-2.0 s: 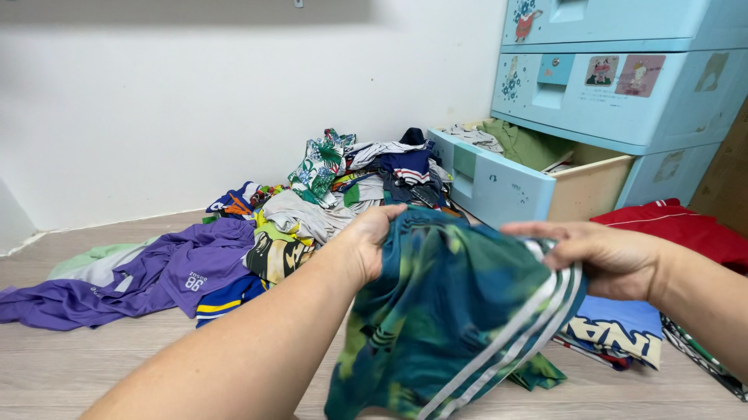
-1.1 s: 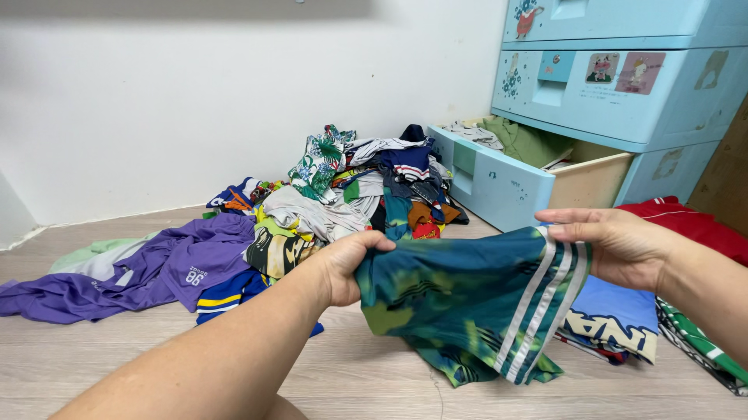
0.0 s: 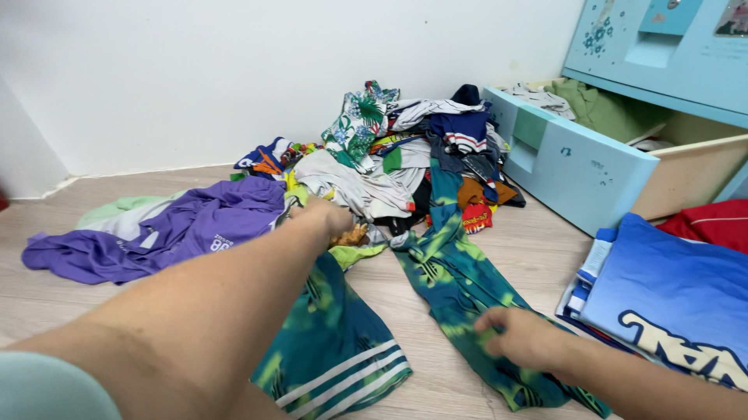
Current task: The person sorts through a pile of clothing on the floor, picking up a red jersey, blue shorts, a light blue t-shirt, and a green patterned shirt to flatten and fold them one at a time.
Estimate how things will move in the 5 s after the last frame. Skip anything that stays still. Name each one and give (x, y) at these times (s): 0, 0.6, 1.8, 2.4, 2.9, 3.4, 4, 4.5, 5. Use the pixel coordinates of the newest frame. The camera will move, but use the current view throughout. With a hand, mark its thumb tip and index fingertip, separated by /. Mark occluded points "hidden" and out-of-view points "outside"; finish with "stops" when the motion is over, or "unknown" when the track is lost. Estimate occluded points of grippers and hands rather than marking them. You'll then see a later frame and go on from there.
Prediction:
green patterned Adidas t-shirt: (473, 297) (512, 310) (590, 306) (657, 294) (574, 354) (699, 338) (616, 318) (655, 369) (676, 354)
left hand: (352, 226)/(315, 207) (493, 308)/(464, 327) (488, 193)/(519, 218) (513, 239)/(549, 258) (545, 196)/(583, 213) (514, 330)/(516, 317) (424, 154)/(437, 165) (677, 138)/(640, 117) (634, 200)/(641, 257)
right hand: (484, 351)/(478, 333) (547, 292)/(543, 301) (695, 180)/(681, 176) outside/(727, 39) (643, 250)/(583, 270) outside outside (647, 208)/(623, 222) (649, 184)/(626, 192)

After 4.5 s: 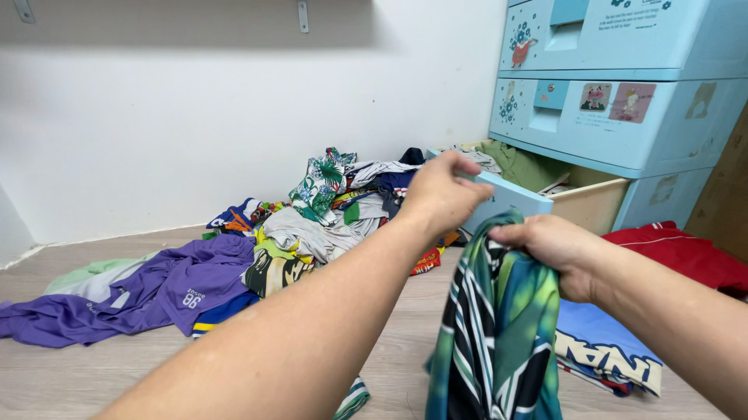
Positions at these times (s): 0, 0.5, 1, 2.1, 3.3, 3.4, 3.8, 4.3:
green patterned Adidas t-shirt: (497, 327) (511, 319) (469, 332) (478, 302) (481, 238) (480, 254) (433, 270) (455, 247)
left hand: (496, 194)/(483, 182) (485, 230)/(502, 266) (360, 234)/(357, 237) (320, 234)/(330, 238) (291, 145)/(300, 140) (302, 167)/(314, 165) (293, 176)/(298, 176) (254, 140)/(264, 139)
right hand: (497, 234)/(488, 245) (504, 221)/(493, 226) (574, 209)/(573, 213) (651, 181)/(637, 185) (683, 170)/(685, 153) (651, 197)/(647, 183) (622, 212)/(614, 204) (663, 174)/(661, 163)

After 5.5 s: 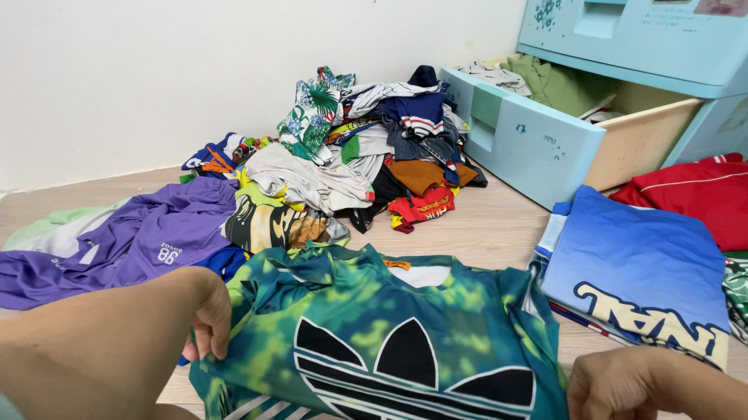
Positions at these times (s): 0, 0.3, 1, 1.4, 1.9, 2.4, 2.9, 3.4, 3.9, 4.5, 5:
green patterned Adidas t-shirt: (392, 344) (409, 339) (432, 328) (423, 300) (432, 290) (430, 284) (425, 311) (416, 357) (422, 373) (413, 336) (422, 351)
left hand: (223, 348)/(229, 351) (303, 275)/(294, 276) (338, 283)/(330, 269) (357, 253)/(355, 238) (338, 257)/(342, 245) (341, 255)/(345, 242) (324, 251)/(333, 246) (295, 241)/(292, 244) (303, 225)/(313, 223) (309, 261)/(301, 270) (296, 330)/(289, 319)
right hand: outside (547, 320)/(561, 311) (597, 299)/(588, 290) (511, 278)/(508, 259) (520, 275)/(523, 275) (525, 281)/(527, 282) (546, 288)/(543, 283) (569, 315)/(577, 308) (587, 290)/(579, 278) (565, 309)/(567, 303) (552, 368)/(543, 337)

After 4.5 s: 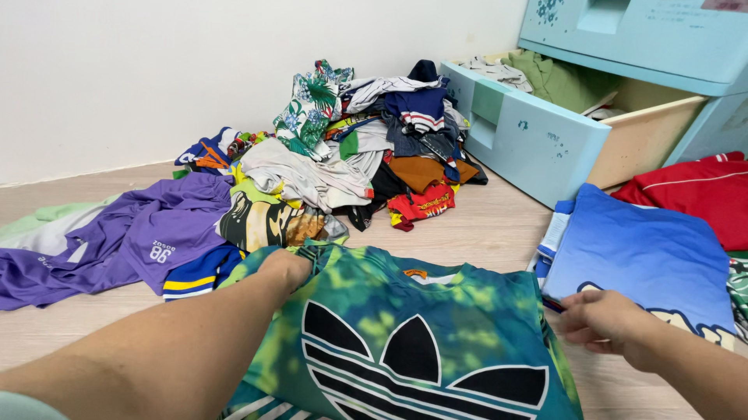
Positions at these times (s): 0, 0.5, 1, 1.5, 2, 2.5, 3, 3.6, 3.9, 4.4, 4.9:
green patterned shorts with white stripes: (257, 402) (257, 402) (257, 402) (245, 352) (236, 339) (216, 326) (145, 156) (561, 330) (595, 287) (620, 310) (694, 353)
green patterned Adidas t-shirt: (409, 344) (418, 362) (416, 365) (413, 350) (409, 414) stops
left hand: (303, 266)/(295, 275) (289, 336)/(282, 325) (279, 287)/(247, 272) (262, 281)/(248, 279) (245, 267)/(236, 263) (207, 229)/(198, 227) (185, 26)/(184, 33) (518, 85)/(530, 95) (520, 113)/(535, 116) (509, 51)/(525, 59) (457, 110)/(463, 114)
right hand: (564, 316)/(565, 309) (550, 377)/(541, 345) (552, 371)/(543, 349) (542, 349)/(535, 333) (499, 369)/(484, 345) (508, 375)/(491, 345) (487, 305)/(479, 290) (566, 157)/(529, 178) (604, 146)/(578, 170) (566, 287)/(549, 240) (632, 214)/(557, 182)

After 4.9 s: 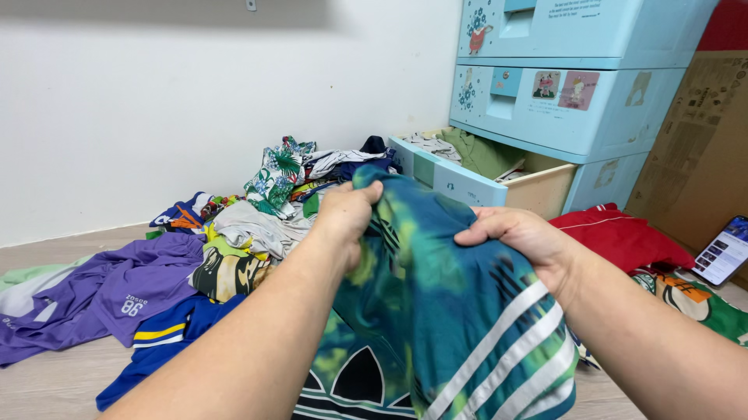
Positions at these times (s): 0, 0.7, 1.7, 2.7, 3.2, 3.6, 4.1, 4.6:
green patterned shorts with white stripes: (467, 297) (440, 245) (388, 310) (440, 325) (448, 317) (411, 301) (366, 345) (371, 353)
left hand: (378, 183)/(384, 185) (374, 257)/(436, 267) (404, 253)/(404, 253) (423, 268)/(429, 277) (428, 268)/(438, 276) (334, 236)/(343, 240) (276, 339)/(270, 338) (284, 346)/(268, 350)
right hand: (460, 240)/(428, 225) (466, 171)/(456, 169) (444, 248)/(438, 240) (446, 248)/(432, 260) (446, 243)/(435, 255) (491, 226)/(478, 227) (503, 401)/(498, 400) (447, 372)/(471, 385)

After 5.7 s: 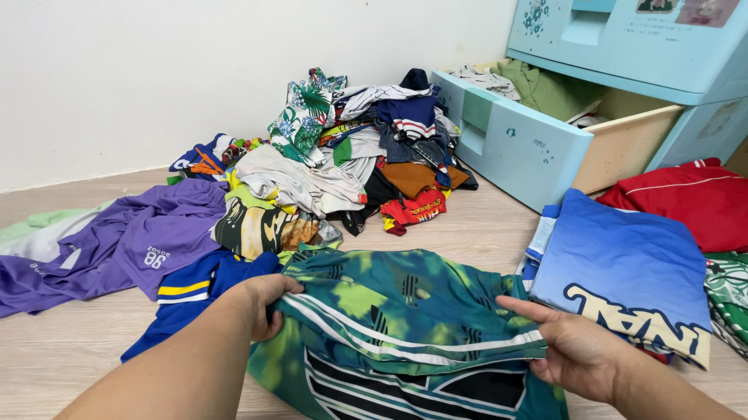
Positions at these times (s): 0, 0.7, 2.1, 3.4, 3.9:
green patterned shorts with white stripes: (403, 313) (406, 326) (405, 337) hidden hidden
green patterned Adidas t-shirt: (403, 391) (403, 391) (284, 391) (489, 353) (481, 347)
left hand: (301, 288)/(293, 297) (299, 311)/(290, 321) (303, 326)/(293, 330) (445, 359)/(402, 336) (425, 352)/(397, 346)
right hand: (526, 337)/(501, 305) (510, 356)/(502, 352) (519, 397)/(522, 342) (501, 363)/(501, 365) (493, 322)/(472, 336)

